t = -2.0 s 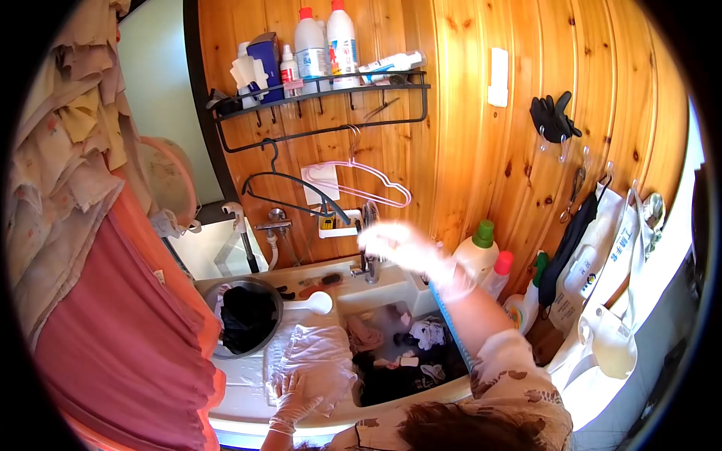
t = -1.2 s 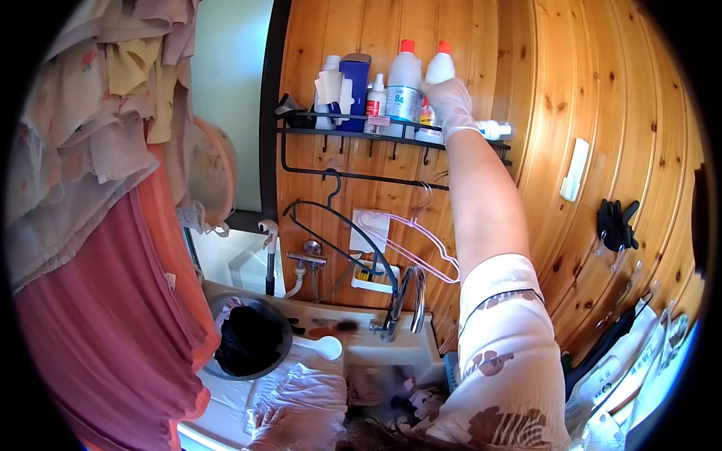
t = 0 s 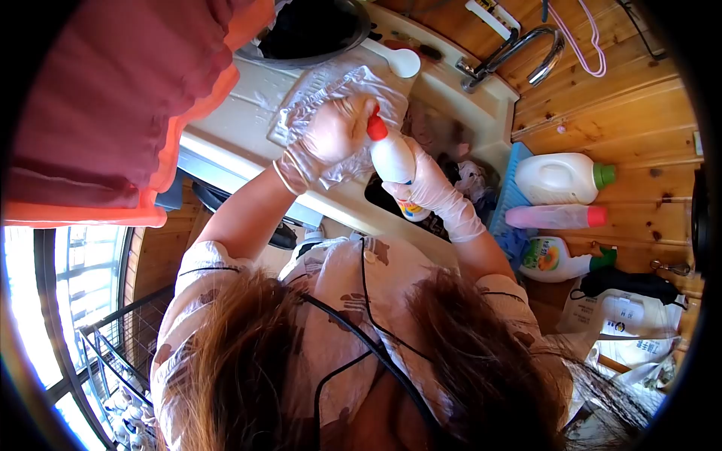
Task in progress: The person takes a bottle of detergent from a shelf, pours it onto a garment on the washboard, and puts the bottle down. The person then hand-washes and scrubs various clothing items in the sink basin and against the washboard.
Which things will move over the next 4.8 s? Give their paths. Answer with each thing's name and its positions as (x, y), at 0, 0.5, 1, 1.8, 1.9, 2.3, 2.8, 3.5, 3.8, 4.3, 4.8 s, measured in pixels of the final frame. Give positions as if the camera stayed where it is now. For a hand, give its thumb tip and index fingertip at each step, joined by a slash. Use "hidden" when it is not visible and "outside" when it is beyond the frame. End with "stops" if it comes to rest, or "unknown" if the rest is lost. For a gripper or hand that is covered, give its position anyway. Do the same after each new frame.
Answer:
white detergent bottle with red cap: (396, 165) (403, 166) (417, 148) (403, 145) (404, 133) (429, 23) outside (396, 17) stops
white shorts: (336, 115) (336, 115) (336, 115) (336, 115) (336, 115) (336, 115) (342, 116) (297, 114) (290, 113) (303, 116) (271, 100)
left hand: (373, 107)/(373, 106) (348, 166)/(337, 132) (348, 176)/(336, 128) (335, 173)/(326, 126) (324, 173)/(315, 128) (299, 127)/(277, 109) (290, 118)/(282, 117) (232, 115)/(223, 114) (269, 151)/(256, 151) (266, 111)/(254, 94) (312, 112)/(305, 90)
right hand: (385, 185)/(388, 142) (410, 182)/(404, 145) (411, 149)/(395, 129) (402, 157)/(399, 123) (398, 151)/(400, 118) (410, 33)/(432, 12) (379, 4)/outside (371, 82)/(371, 78) (350, 119)/(348, 106) (337, 168)/(329, 156) (414, 169)/(424, 161)

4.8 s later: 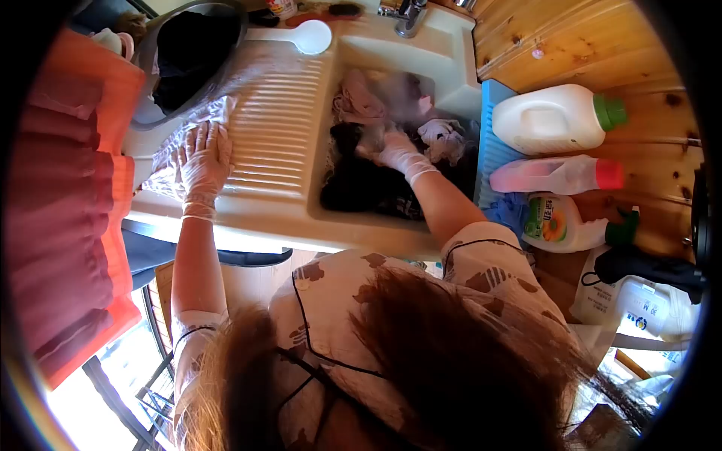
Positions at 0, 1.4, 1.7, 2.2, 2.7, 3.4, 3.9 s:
white sock with dark stripes: (442, 140) (440, 112) (449, 88) (427, 105) stops
black garment: (363, 184) (363, 184) (363, 184) (360, 183) (423, 138) (477, 126) (417, 146)
left hand: (227, 145)/(212, 124) (337, 147)/(331, 133) (289, 154)/(277, 125) (263, 165)/(245, 131) stops
right hand: (369, 151)/(381, 134) (458, 87)/(458, 83) (489, 62)/(491, 54) (370, 175)/(364, 159) (477, 121)/(472, 85) (560, 110)/(576, 83) (421, 170)/(429, 145)

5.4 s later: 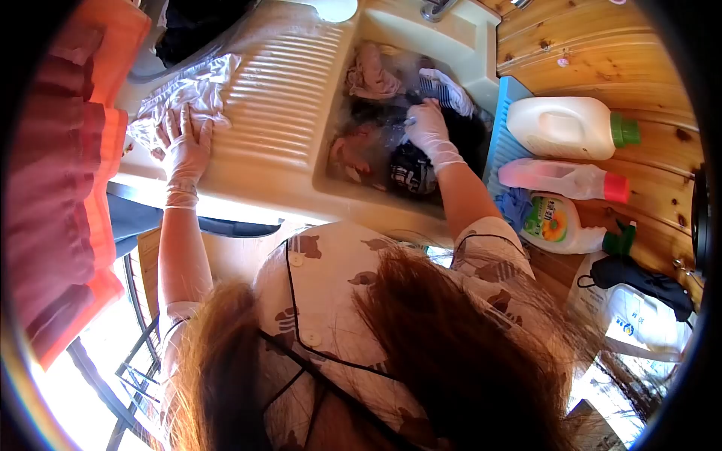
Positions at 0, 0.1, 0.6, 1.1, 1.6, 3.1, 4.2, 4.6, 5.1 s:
pink sock: (352, 149) (352, 149) (361, 135) (389, 121) (396, 132) (385, 145) (400, 122) (369, 111) (341, 147)
left hand: (208, 124)/(185, 104) (209, 124)/(185, 105) (210, 123)/(185, 104) (328, 127)/(327, 101) (383, 148)/(392, 133) (377, 134)/(371, 128) (387, 109)/(392, 114) (332, 58)/(332, 67) (365, 185)/(357, 178)
right hand: (413, 119)/(414, 117) (430, 116)/(428, 115) (367, 145)/(362, 138) (428, 89)/(396, 88) (418, 111)/(419, 110) (394, 151)/(386, 138) (422, 126)/(421, 87) (406, 119)/(404, 123) (352, 135)/(348, 126)

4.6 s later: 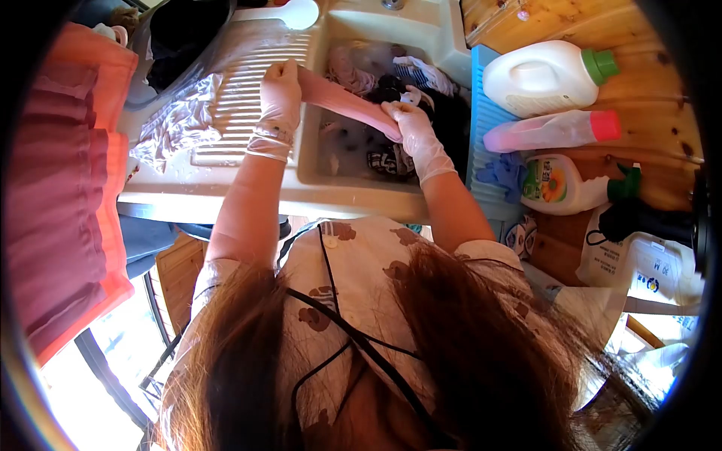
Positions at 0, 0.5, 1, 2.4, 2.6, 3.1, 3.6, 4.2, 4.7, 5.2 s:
pink sock: (347, 104) (326, 142) (329, 167) stops
pink sock: hidden (333, 115) (328, 95) (358, 137) (379, 133) (364, 123) (347, 112) (332, 145) (328, 160) (328, 160)
plain white sock: hidden hidden hidden hidden hidden hidden hidden (412, 90) (386, 85) (360, 98)
left hand: (296, 59)/(300, 68) (349, 173)/(342, 167) (322, 88)/(318, 101) (349, 127)/(338, 115) (374, 128)/(375, 114) (378, 136)/(380, 123) (295, 61)/(306, 66) (349, 180)/(347, 172) (365, 88)/(371, 85) (312, 81)/(318, 82)
right hand: (382, 105)/(382, 109) (336, 130)/(331, 122) (356, 78)/(349, 68) (365, 129)/(360, 120) (376, 132)/(386, 129) (380, 127)/(371, 89) (376, 132)/(371, 121) (408, 99)/(409, 88) (407, 73)/(389, 62) (408, 93)/(403, 87)

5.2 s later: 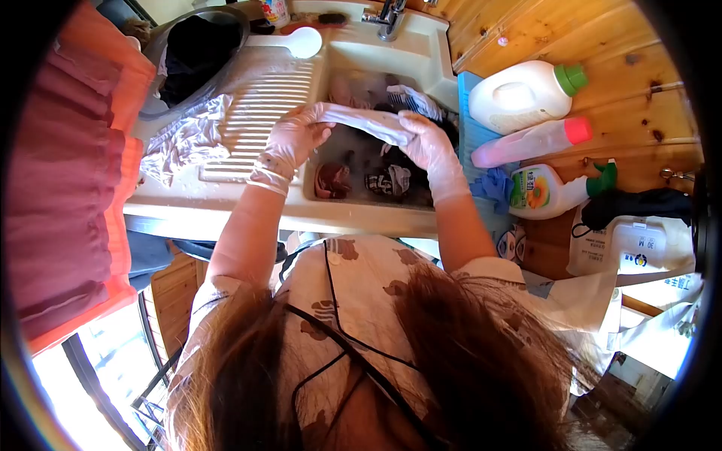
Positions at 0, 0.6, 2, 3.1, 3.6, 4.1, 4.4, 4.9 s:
plain white sock: (363, 121) (327, 157) (341, 179) stops
black and white plaid pants: (387, 180) (386, 165) (393, 127) (466, 61) (479, 75) (403, 87) (377, 94) (349, 102)
left hand: (320, 104)/(324, 107) (326, 133)/(330, 126) (394, 135)/(390, 119) (412, 17)/(388, 13) unknown
right hand: (403, 116)/(399, 112) (394, 123)/(395, 126) (393, 101)/(391, 106) outside (495, 12)/outside unknown

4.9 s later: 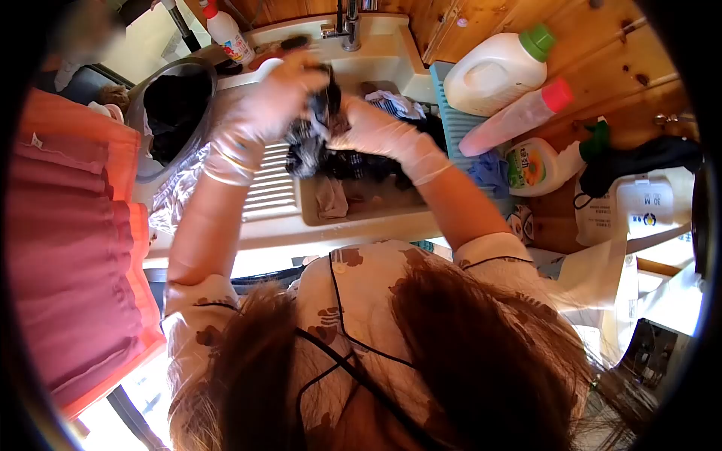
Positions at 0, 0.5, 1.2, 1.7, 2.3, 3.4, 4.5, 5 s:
black garment: (422, 133) (422, 133) (422, 133) (422, 133) (422, 133) (422, 133) (397, 144) (443, 108)
black and white plaid pants: (319, 130) (334, 154) (338, 121) (311, 111) (362, 108) (367, 190) (348, 196) (348, 196)
left hand: (317, 84)/(317, 68) (339, 203)/(336, 193) (299, 90)/(317, 77) outside (331, 107)/(329, 88) (349, 204)/(347, 202) (359, 152)/(359, 159) (346, 117)/(387, 122)
right hand: (329, 137)/(325, 106) (345, 177)/(348, 171) (348, 121)/(344, 111) (327, 27)/outside (433, 92)/(437, 78) (399, 202)/(397, 194) (413, 129)/(411, 117) (483, 97)/(492, 69)

